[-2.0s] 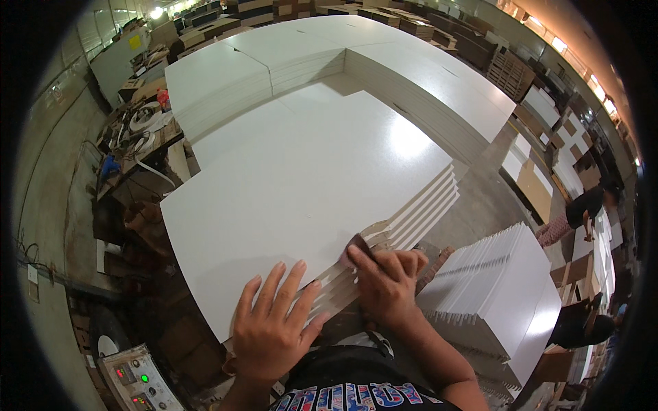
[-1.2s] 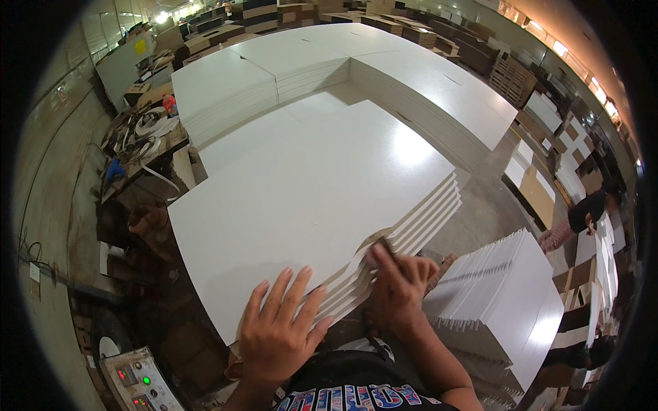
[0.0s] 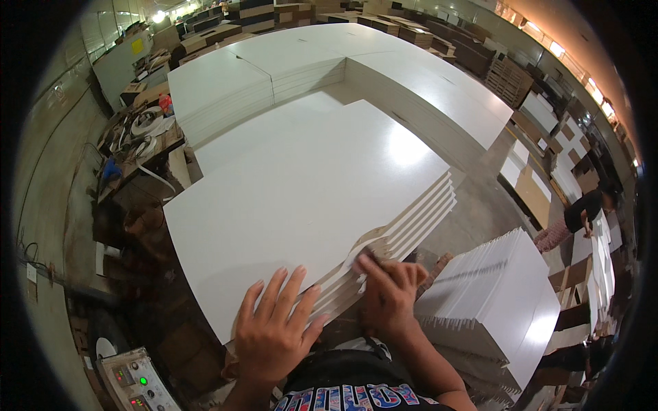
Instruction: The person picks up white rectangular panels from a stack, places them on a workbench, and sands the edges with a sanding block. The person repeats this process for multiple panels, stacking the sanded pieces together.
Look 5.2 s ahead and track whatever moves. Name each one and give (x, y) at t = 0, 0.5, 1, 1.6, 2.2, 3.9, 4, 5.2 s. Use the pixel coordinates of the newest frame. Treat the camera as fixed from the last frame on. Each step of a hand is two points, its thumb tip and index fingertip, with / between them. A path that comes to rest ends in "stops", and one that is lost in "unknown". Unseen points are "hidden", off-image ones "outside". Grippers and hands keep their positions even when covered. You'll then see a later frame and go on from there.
small brown sanding block: (366, 257) (371, 254) (374, 258) (366, 279) (375, 249) (395, 282) (397, 279) (368, 247)
bundle of white notched panels: (305, 203) (305, 202) (305, 203) (304, 204) (312, 200) (327, 204) (328, 204) (315, 205)
left hand: (321, 319)/(311, 293) (322, 319)/(312, 293) (320, 318)/(311, 292) (323, 320)/(313, 292) (317, 315)/(312, 290) (318, 287)/(269, 269) (318, 286)/(269, 268) (304, 287)/(274, 269)
right hand: (367, 282)/(362, 259) (373, 278)/(369, 256) (377, 278)/(376, 256) (371, 300)/(364, 278) (371, 280)/(371, 254) (404, 295)/(391, 280) (405, 291)/(392, 276) (373, 284)/(364, 257)

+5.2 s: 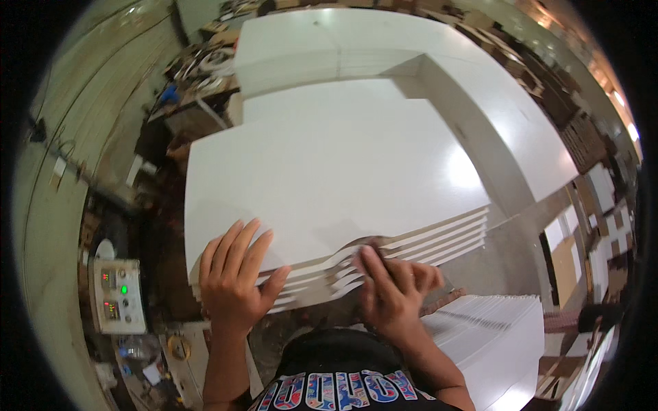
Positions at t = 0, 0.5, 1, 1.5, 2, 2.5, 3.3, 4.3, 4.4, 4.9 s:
small brown sanding block: (369, 252) (509, 185) hidden hidden hidden hidden hidden hidden hidden (474, 239)
bundle of white notched panels: (329, 188) (350, 181) (340, 177) (330, 174) (339, 192) (335, 196) (339, 197) (339, 198) (340, 198) (319, 203)
left hand: (284, 264)/(264, 235) (280, 261)/(263, 238) (188, 208)/(180, 192) (202, 148)/(208, 144) (195, 156)/(200, 158) (196, 157)/(209, 153) (191, 152)/(200, 161) (196, 162)/(206, 157) (197, 181)/(211, 174) (133, 236)/(156, 221)
right hand: (359, 290)/(359, 260) (504, 201)/(510, 185) (476, 186)/(471, 174) (476, 196)/(473, 185) (487, 212)/(484, 198) (490, 219)/(482, 205) (494, 225)/(487, 207) (490, 224)/(488, 213) (487, 222)/(483, 214) (469, 225)/(472, 220)

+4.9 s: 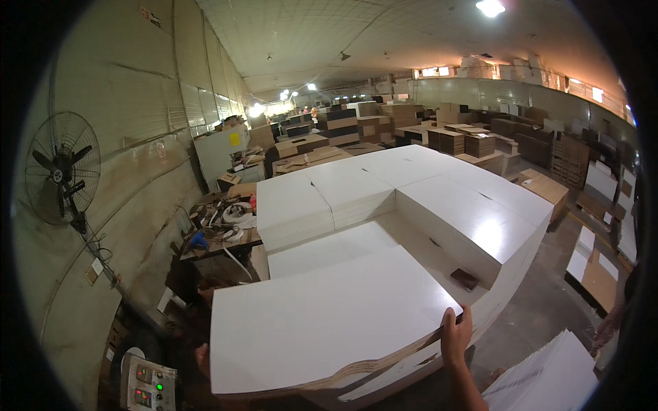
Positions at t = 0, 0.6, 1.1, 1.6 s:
small brown sanding block: (460, 317) (408, 341) hidden hidden
bundle of white notched panels: (329, 321) (275, 326) (303, 247) (405, 204)
left hand: (190, 341)/(210, 334) (83, 305)/(113, 298) (122, 105)/(185, 117) (379, 10)/(395, 46)
right hand: (450, 309)/(455, 305) (394, 334)/(400, 329) (408, 320)/(408, 322) (452, 254)/(430, 246)

